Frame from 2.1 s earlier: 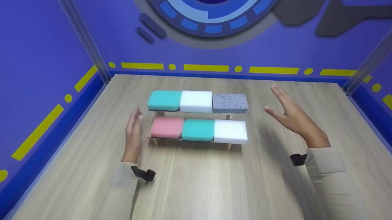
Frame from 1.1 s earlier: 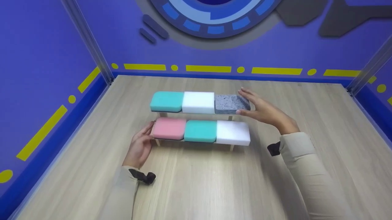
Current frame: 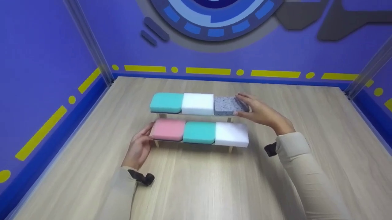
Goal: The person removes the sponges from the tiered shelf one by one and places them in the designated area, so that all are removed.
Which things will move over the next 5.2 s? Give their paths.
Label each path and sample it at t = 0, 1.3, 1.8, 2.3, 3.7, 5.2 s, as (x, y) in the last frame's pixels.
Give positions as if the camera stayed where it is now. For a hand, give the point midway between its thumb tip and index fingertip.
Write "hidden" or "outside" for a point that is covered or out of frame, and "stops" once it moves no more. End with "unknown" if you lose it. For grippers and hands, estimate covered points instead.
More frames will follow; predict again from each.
gray speckled sponge: (231, 105) (238, 104) (245, 105) (255, 105) (261, 116) (260, 121)
right hand: (238, 106) (244, 108) (252, 109) (262, 110) (268, 120) (266, 122)

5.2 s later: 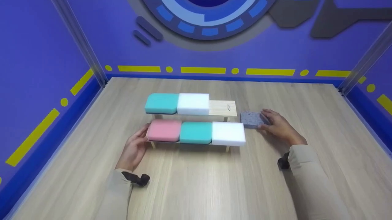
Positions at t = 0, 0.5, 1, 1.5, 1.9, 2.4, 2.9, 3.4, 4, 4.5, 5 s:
right hand: (262, 121) (263, 114) (259, 107) (248, 103) (239, 101) (225, 100) (212, 101) (202, 103) (196, 105) stops

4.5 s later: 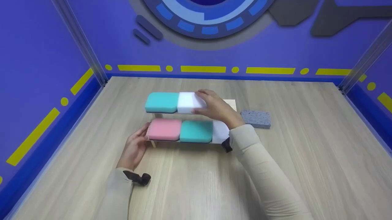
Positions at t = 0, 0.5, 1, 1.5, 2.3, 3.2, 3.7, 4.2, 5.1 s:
white sponge: (193, 102) (194, 103) (195, 104) (198, 104) (202, 104) (217, 101) (223, 101) (230, 101) (238, 101)
right hand: (196, 104) (197, 106) (199, 106) (201, 107) (205, 106) (221, 104) (227, 104) (234, 103) (241, 104)

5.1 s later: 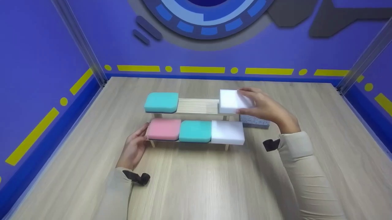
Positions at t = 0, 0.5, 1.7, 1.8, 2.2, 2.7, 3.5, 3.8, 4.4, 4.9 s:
white sponge: (236, 101) (240, 101) (249, 101) (250, 101) (254, 101) (258, 102) (262, 107) (265, 108) (270, 112) (274, 112)
right hand: (240, 104) (243, 104) (253, 104) (254, 104) (258, 103) (262, 105) (266, 109) (269, 111) (272, 113) (277, 115)

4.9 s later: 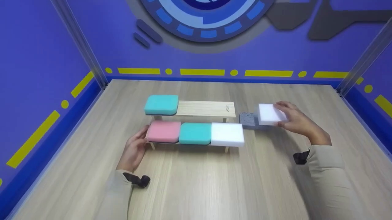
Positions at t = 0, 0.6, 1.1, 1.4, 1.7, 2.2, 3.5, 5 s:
white sponge: (273, 114) (279, 116) (284, 117) (285, 118) (284, 119) (283, 122) stops
right hand: (277, 117) (283, 118) (286, 120) (288, 121) (288, 121) (286, 124) stops

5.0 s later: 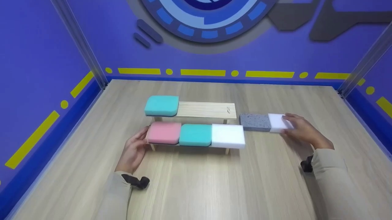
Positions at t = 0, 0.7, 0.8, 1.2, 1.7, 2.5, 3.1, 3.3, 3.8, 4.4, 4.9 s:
right hand: (285, 125) (285, 124) (284, 123) (281, 120) (274, 116) (260, 108) (248, 104) (244, 103) (226, 100) (205, 99) (194, 101)

